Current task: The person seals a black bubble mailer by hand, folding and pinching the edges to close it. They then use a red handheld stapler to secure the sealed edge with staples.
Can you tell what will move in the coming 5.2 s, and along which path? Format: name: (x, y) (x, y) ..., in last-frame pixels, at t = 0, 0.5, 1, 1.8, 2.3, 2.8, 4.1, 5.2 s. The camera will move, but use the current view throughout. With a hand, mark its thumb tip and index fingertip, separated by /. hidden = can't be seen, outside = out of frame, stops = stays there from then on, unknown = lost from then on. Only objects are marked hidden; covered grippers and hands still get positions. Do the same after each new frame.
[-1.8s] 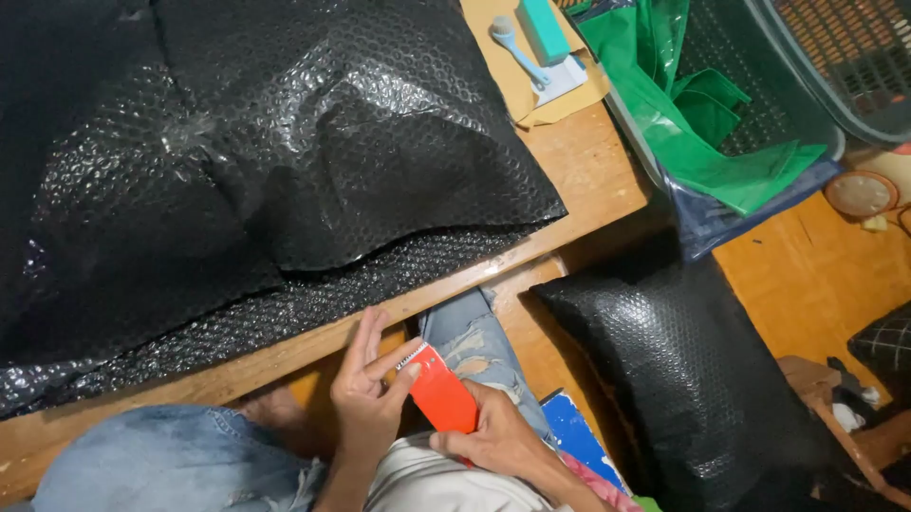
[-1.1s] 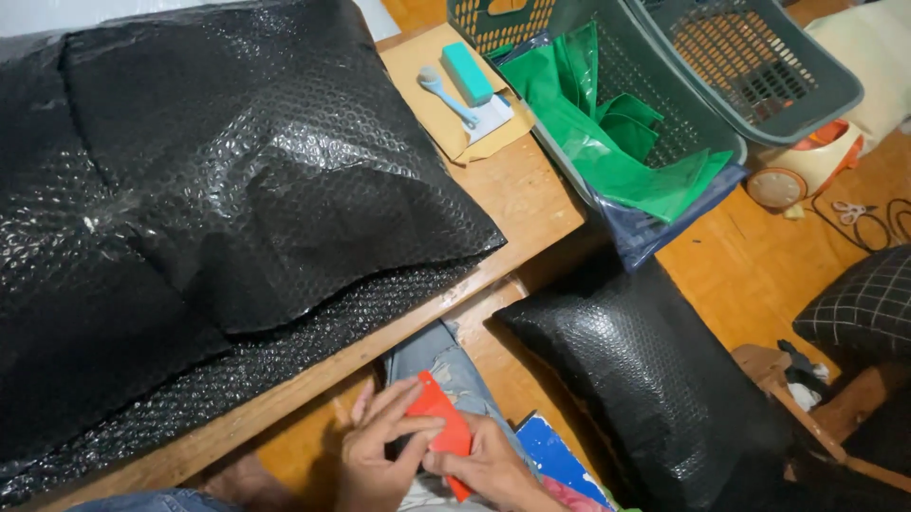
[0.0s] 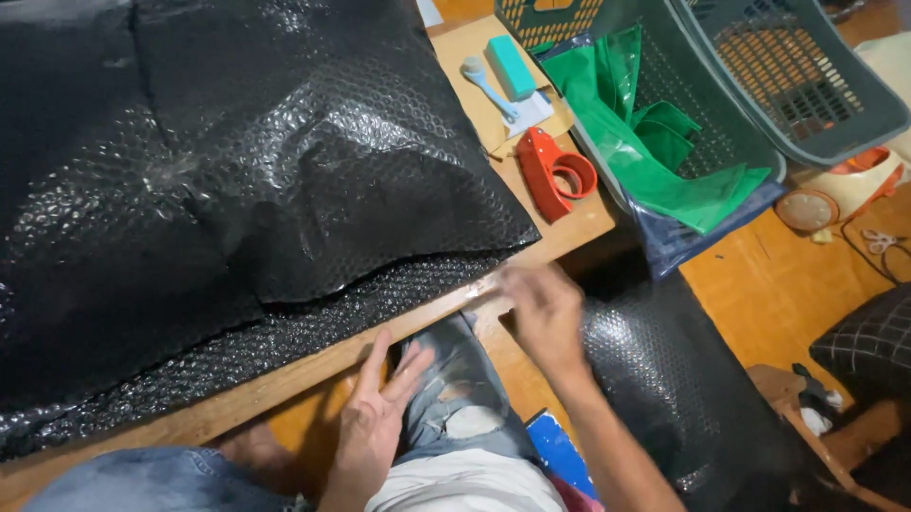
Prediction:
strip of clear tape: hidden (437, 364) (453, 358) (574, 259) (566, 259) (564, 264) hidden hidden
left hand: (362, 403)/(386, 335) (396, 415)/(395, 335) (400, 423)/(388, 335) (397, 389)/(380, 330) (403, 381)/(382, 326) (403, 379)/(378, 329) (324, 371)/(332, 360) (248, 284)/(253, 271)
right hand: (509, 277)/(500, 276) (435, 367)/(433, 356) (441, 380)/(439, 379) (577, 255)/(584, 259) (572, 246)/(577, 254) (577, 254)/(585, 264) (370, 356)/(359, 367) (309, 256)/(311, 251)

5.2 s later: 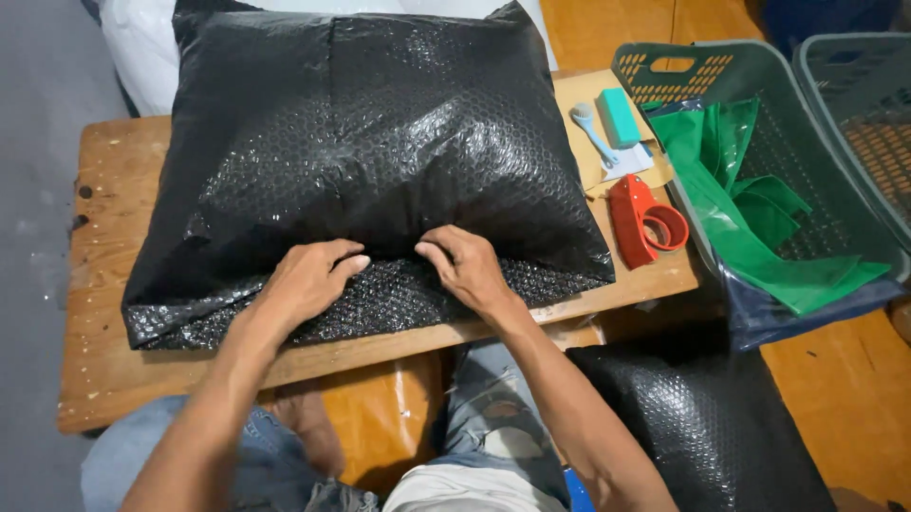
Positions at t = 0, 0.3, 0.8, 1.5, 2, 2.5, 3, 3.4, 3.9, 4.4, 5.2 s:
large black bubble mailer: (359, 171) (363, 170) (367, 176) (364, 178) (343, 180) (349, 177) (353, 178) (356, 174) (358, 177) (345, 177) (332, 179)
left hand: (362, 255)/(364, 246) (372, 272)/(363, 250) (377, 277)/(364, 260) (380, 275)/(372, 250) (390, 266)/(376, 252) (395, 235)/(376, 284) (390, 255)/(366, 285) (405, 236)/(417, 183) (421, 235)/(400, 212) (401, 247)/(404, 231) (403, 259)/(407, 251)
right hand: (417, 243)/(417, 239) (431, 250)/(441, 264) (386, 260)/(389, 245) (399, 276)/(401, 260) (416, 324)/(419, 295) (418, 291)/(415, 279) (428, 244)/(421, 243) (430, 261)/(421, 263) (429, 241)/(423, 241) (461, 261)/(473, 240) (501, 265)/(517, 264)

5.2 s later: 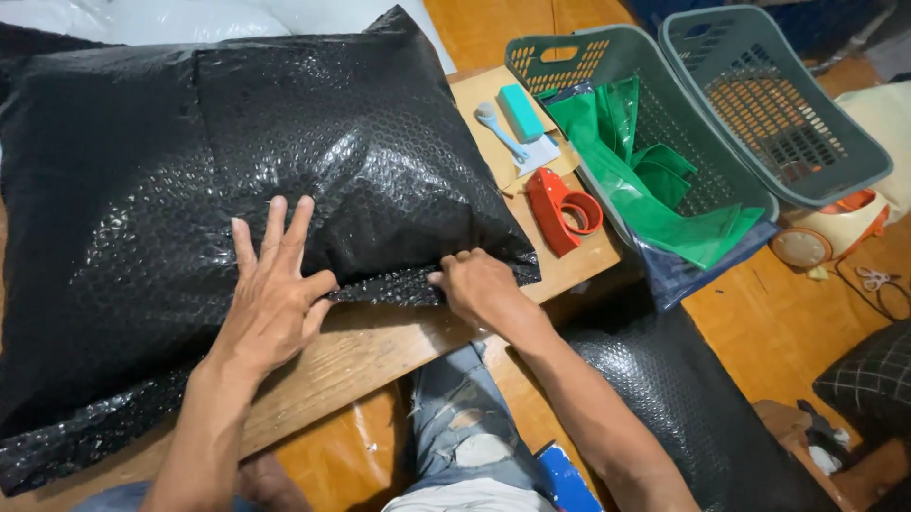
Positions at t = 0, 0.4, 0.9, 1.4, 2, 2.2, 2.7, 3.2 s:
left hand: (329, 302)/(331, 292) (333, 312)/(329, 299) (475, 293)/(478, 288) (485, 270)/(484, 270) (499, 250)/(491, 277) (498, 249)/(488, 272) (492, 254)/(482, 258) (490, 263)/(494, 263)
right hand: (434, 281)/(450, 276) (444, 301)/(460, 282) (477, 290)/(484, 298) (487, 307)/(503, 296) (482, 306)/(489, 292) (490, 297)/(517, 290) (504, 279)/(522, 269) (503, 286)/(528, 275)

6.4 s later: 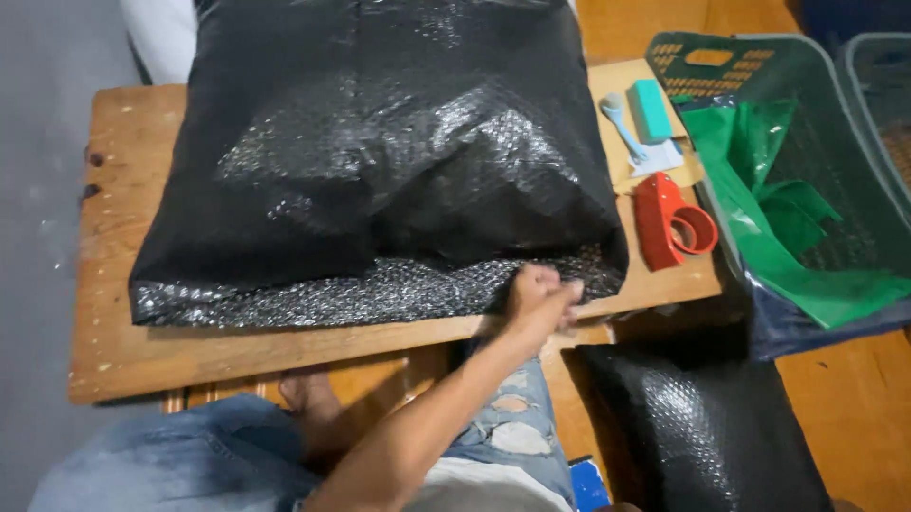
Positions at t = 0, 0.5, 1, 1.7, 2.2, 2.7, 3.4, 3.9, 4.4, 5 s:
large black bubble mailer: (382, 154) (355, 173) (386, 159) (394, 156) (380, 158) (386, 152) (384, 157) (366, 154) stops
left hand: (579, 288)/(559, 282) (174, 311)/(84, 296) (199, 318)/(149, 296) (181, 274)/(164, 262) (183, 276)/(161, 270) (187, 288)/(165, 286) (267, 248)/(200, 207) (424, 228)/(419, 226) (427, 233)/(451, 224) (443, 235)/(426, 232)

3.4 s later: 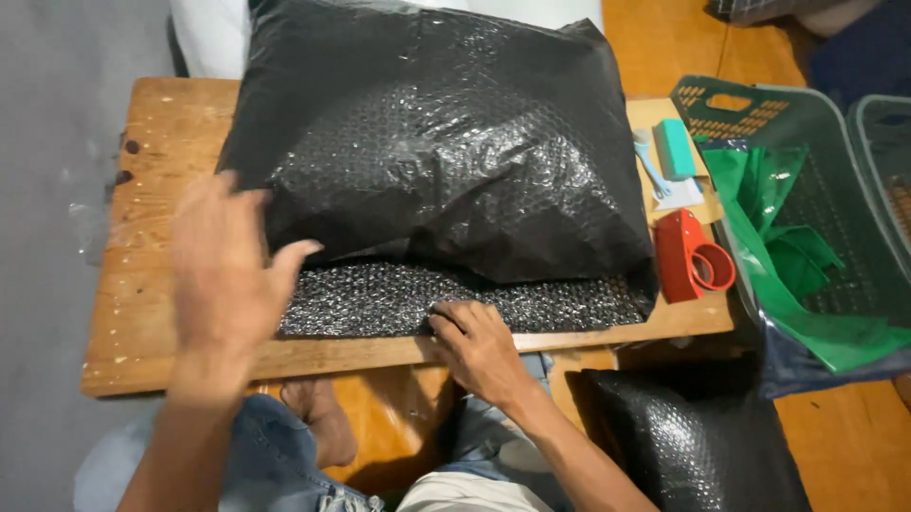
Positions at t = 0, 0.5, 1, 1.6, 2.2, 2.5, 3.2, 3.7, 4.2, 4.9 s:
left hand: (320, 250)/(265, 205) (469, 243)/(466, 241) (469, 248)/(495, 242) (485, 251)/(468, 246) (504, 246)/(507, 246) (506, 239)/(507, 245) (509, 252)/(513, 255) (507, 263)/(527, 259) (522, 251)/(515, 245) (496, 270)/(498, 262)
right hand: (433, 339)/(430, 316) (448, 323)/(447, 320) (455, 322)/(453, 316) (462, 304)/(458, 298) (522, 311)/(513, 303) (529, 303)/(514, 295) (528, 304)/(513, 301) (535, 285)/(520, 283) (529, 292)/(516, 291) (514, 318)/(503, 317)

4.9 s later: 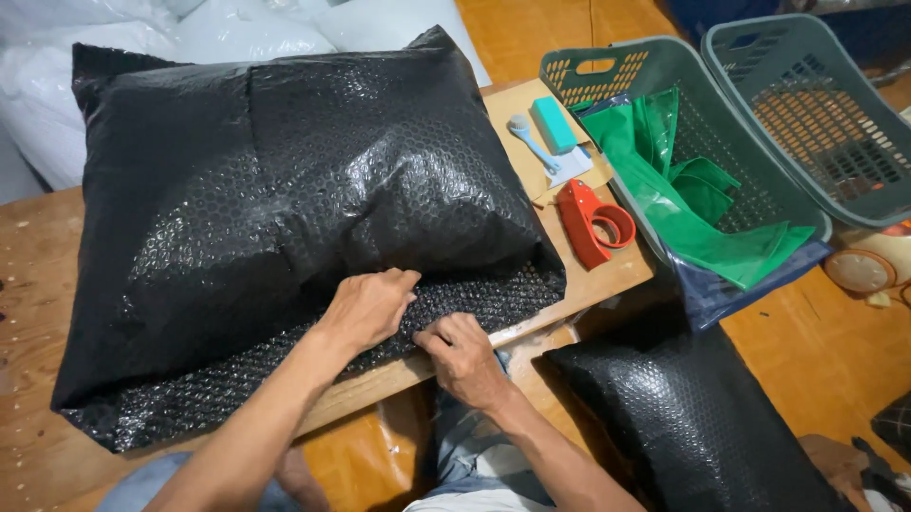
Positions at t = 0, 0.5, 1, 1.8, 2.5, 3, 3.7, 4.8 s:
left hand: (407, 295)/(408, 286) (412, 264)/(418, 295) (386, 275)/(386, 268) (375, 276)/(376, 284) (396, 275)/(390, 260) (401, 276)/(393, 264) (399, 263)/(393, 261) (405, 266)/(401, 257)
right hand: (424, 341)/(417, 342) (408, 303)/(413, 306) (409, 303)/(417, 301) (402, 261)/(403, 263) (407, 262)/(409, 248) (409, 247)/(426, 255) (433, 258)/(448, 256) (435, 249)/(445, 240)

